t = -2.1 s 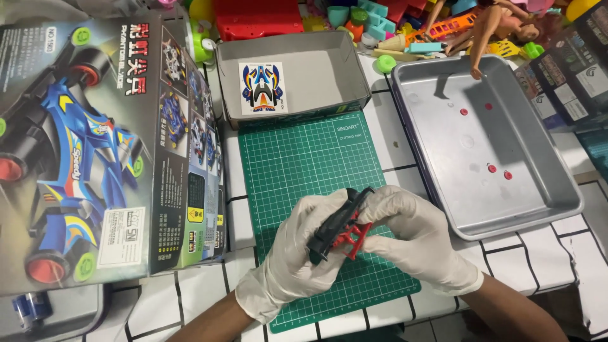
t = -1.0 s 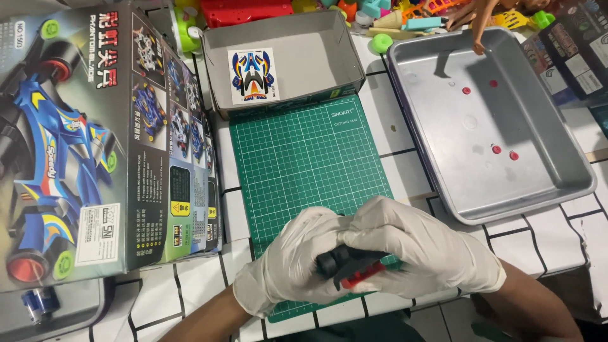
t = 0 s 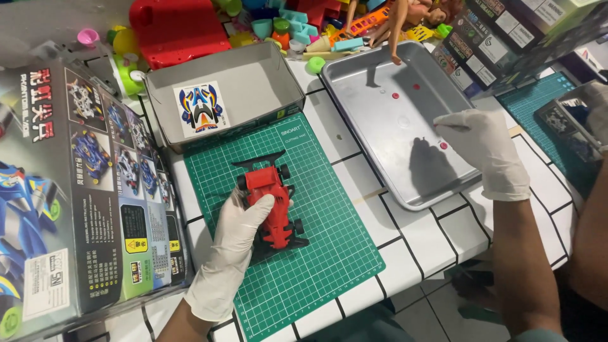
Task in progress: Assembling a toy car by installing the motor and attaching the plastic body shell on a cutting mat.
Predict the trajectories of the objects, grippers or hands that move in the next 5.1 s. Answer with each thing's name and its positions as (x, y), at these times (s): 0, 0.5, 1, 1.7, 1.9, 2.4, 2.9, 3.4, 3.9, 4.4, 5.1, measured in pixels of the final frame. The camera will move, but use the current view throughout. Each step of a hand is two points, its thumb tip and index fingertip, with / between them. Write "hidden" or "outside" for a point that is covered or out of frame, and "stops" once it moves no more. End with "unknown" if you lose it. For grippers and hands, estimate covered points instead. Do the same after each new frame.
red and black toy car: (270, 203) (278, 211) (282, 213) (282, 212) (282, 212) (284, 215) (281, 215) (280, 215) (277, 208) (275, 200) (272, 194)
small red guide roller: hidden hidden (302, 169) (311, 169) (310, 169) (310, 169) (308, 170) (306, 168) (299, 159) (286, 147) (271, 143)
small red guide roller: (444, 145) (444, 145) (444, 145) (444, 145) (444, 145) (444, 145) (444, 145) (444, 145) hidden hidden (310, 223)
left hand: (272, 198)/(270, 177) (291, 207)/(276, 183) (291, 212)/(280, 186) (291, 216)/(282, 187) (294, 216)/(284, 187) (291, 215)/(282, 190) (289, 207)/(286, 188) (291, 205)/(288, 187) (273, 199)/(277, 184) (268, 193)/(266, 180) (269, 188)/(261, 173)
right hand: (442, 129)/(435, 123) (308, 179)/(301, 176) (308, 170)/(303, 168) (310, 174)/(308, 156) (313, 172)/(305, 158) (311, 171)/(306, 152) (307, 175)/(300, 162) (308, 170)/(300, 159) (431, 125)/(428, 118) (455, 139)/(450, 135) (318, 227)/(305, 212)

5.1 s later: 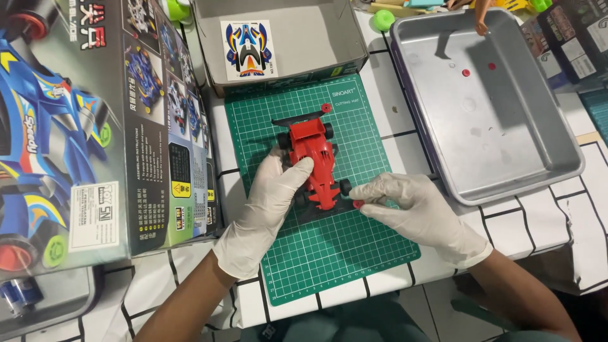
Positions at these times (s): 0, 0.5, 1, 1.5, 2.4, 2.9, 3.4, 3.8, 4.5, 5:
red and black toy car: (314, 163) (316, 165) (318, 168) (338, 219) (335, 244) (334, 246) (335, 246) (337, 244) stops
small red guide roller: (326, 107) (328, 108) (337, 113) (397, 200) (405, 236) (406, 241) (406, 244) (407, 240) stops
small red guide roller: (358, 203) (358, 207) (355, 213) (321, 281) (303, 303) (301, 305) (300, 306) (304, 304) (310, 308) (313, 307)
small red guide roller: (465, 72) (465, 72) (465, 72) (442, 99) (375, 172) (370, 185) stops
left hand: (314, 157)/(305, 139) (313, 160)/(305, 150) (320, 160)/(310, 153) (339, 205)/(350, 196) (340, 225)/(347, 220) (338, 229)/(349, 221) (340, 232)/(351, 225) (343, 233)/(354, 224) stops
right hand: (362, 208)/(351, 190) (359, 211)/(353, 199) (363, 226)/(374, 201) (464, 76)/(463, 70) (379, 180)/(370, 173) (376, 188)/(365, 180) (375, 190)/(361, 176) (374, 186)/(360, 177) (371, 190)/(362, 176) (369, 189)/(362, 178)

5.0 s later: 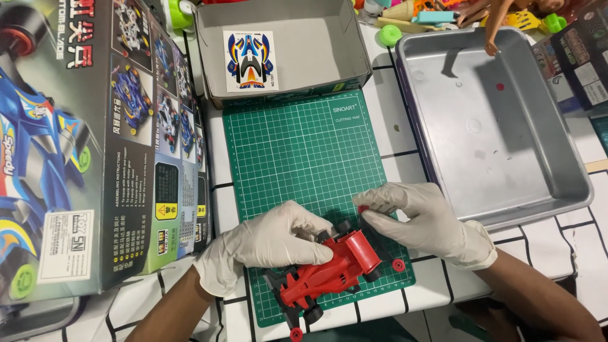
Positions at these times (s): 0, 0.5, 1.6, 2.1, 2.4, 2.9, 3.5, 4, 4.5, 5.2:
red and black toy car: (329, 269) (329, 271) (333, 265) (342, 252) (350, 229) (351, 230) (352, 230) (346, 231) (334, 238) (333, 239)
small red guide roller: (398, 265) (399, 268) (397, 261) (403, 255) (406, 251) (412, 244) (412, 246) (404, 247) (387, 246) (387, 248)
small red guide roller: (296, 334) (296, 333) (301, 322) (317, 307) (314, 273) (312, 273) (313, 272) (310, 271) (300, 271) (298, 272)
small red guide roller: (363, 209) (364, 210) (367, 204) (380, 202) (388, 201) (403, 199) (400, 201) (381, 200) hidden hidden
small red guide roller: (500, 86) (500, 86) (500, 86) (500, 86) (500, 86) hidden hidden (494, 73) (293, 217) hidden
left hand: (333, 259)/(347, 246) (332, 258)/(347, 250) (340, 250)/(348, 250) (330, 228)/(355, 226) (315, 180)/(322, 169) (320, 207)/(313, 179) (314, 216)/(312, 185) (294, 220)/(293, 186) (275, 204)/(284, 183) (277, 205)/(284, 183)
right hand: (363, 213)/(356, 201) (364, 215)/(357, 203) (385, 251)/(376, 186) (347, 269)/(314, 210) (355, 246)/(335, 185) (480, 115)/(467, 105) (497, 83)/(496, 82) (508, 64)/(495, 79) (306, 214)/(289, 211) (300, 215)/(285, 206)

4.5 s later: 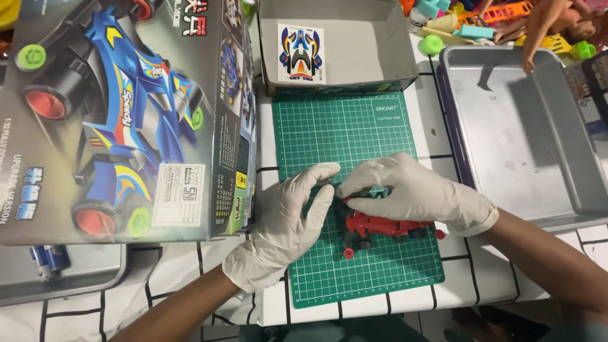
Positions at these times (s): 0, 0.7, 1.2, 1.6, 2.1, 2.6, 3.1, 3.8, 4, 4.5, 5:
red and black toy car: (385, 223) (383, 225) (402, 218) (382, 215) (368, 213) (356, 221) stops
small red guide roller: (440, 234) (439, 236) (458, 236) (437, 232) (419, 229) (405, 242) stops
small red guide roller: (349, 253) (346, 253) (361, 255) hidden hidden hidden hidden hidden hidden hidden hidden
small red guide roller: hidden hidden (444, 185) (425, 182) (404, 179) (392, 188) stops
left hand: (329, 187)/(337, 168) (330, 188)/(337, 168) (378, 228)/(366, 193) (376, 248)/(371, 201) (378, 249)/(355, 179) (361, 250)/(349, 204) (358, 250)/(342, 207) stops
right hand: (352, 201)/(336, 196) (342, 202)/(328, 193) (555, 154)/(545, 141) (550, 172)/(538, 173) (487, 180)/(483, 171) (405, 188)/(402, 160) (398, 186)/(396, 152) (395, 191)/(396, 173) (398, 189)/(396, 173) (397, 190)/(395, 175) (395, 191)/(394, 165)

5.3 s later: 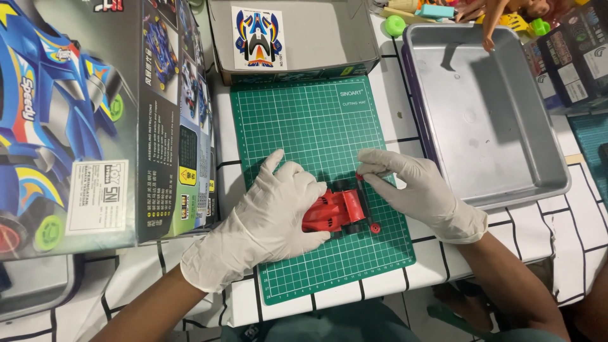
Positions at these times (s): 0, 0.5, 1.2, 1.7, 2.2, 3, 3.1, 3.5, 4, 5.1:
red and black toy car: (328, 211) (328, 211) (327, 211) (327, 211) (328, 212) (330, 188) stops
small red guide roller: (374, 228) (374, 228) (375, 227) (375, 227) (376, 227) (377, 206) stops
small red guide roller: (359, 176) (358, 175) (359, 176) (358, 176) (361, 176) (365, 156) stops
left hand: (332, 239)/(314, 202) (332, 238)/(314, 201) (332, 238)/(313, 201) (331, 238)/(315, 199) (329, 241)/(318, 193) (332, 215)/(324, 169) (331, 217)/(325, 168) (333, 215)/(326, 172) (334, 216)/(326, 177) (333, 219)/(327, 170)
right hand: (368, 177)/(361, 154) (365, 177)/(356, 156) (367, 176)/(354, 156) (368, 173)/(352, 155) (375, 176)/(371, 148) (506, 136)/(492, 128) (503, 135)/(488, 126) (502, 137)/(485, 131) (389, 204)/(390, 202) (382, 209)/(381, 207)

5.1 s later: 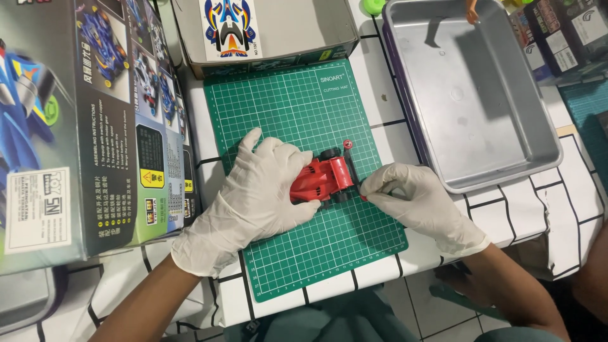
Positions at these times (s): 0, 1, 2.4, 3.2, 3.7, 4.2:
right hand: (368, 196)/(368, 194) (370, 196)/(368, 195) (373, 193)/(363, 190) (373, 201)/(363, 165) (378, 196)/(364, 167) (369, 194)/(355, 173)

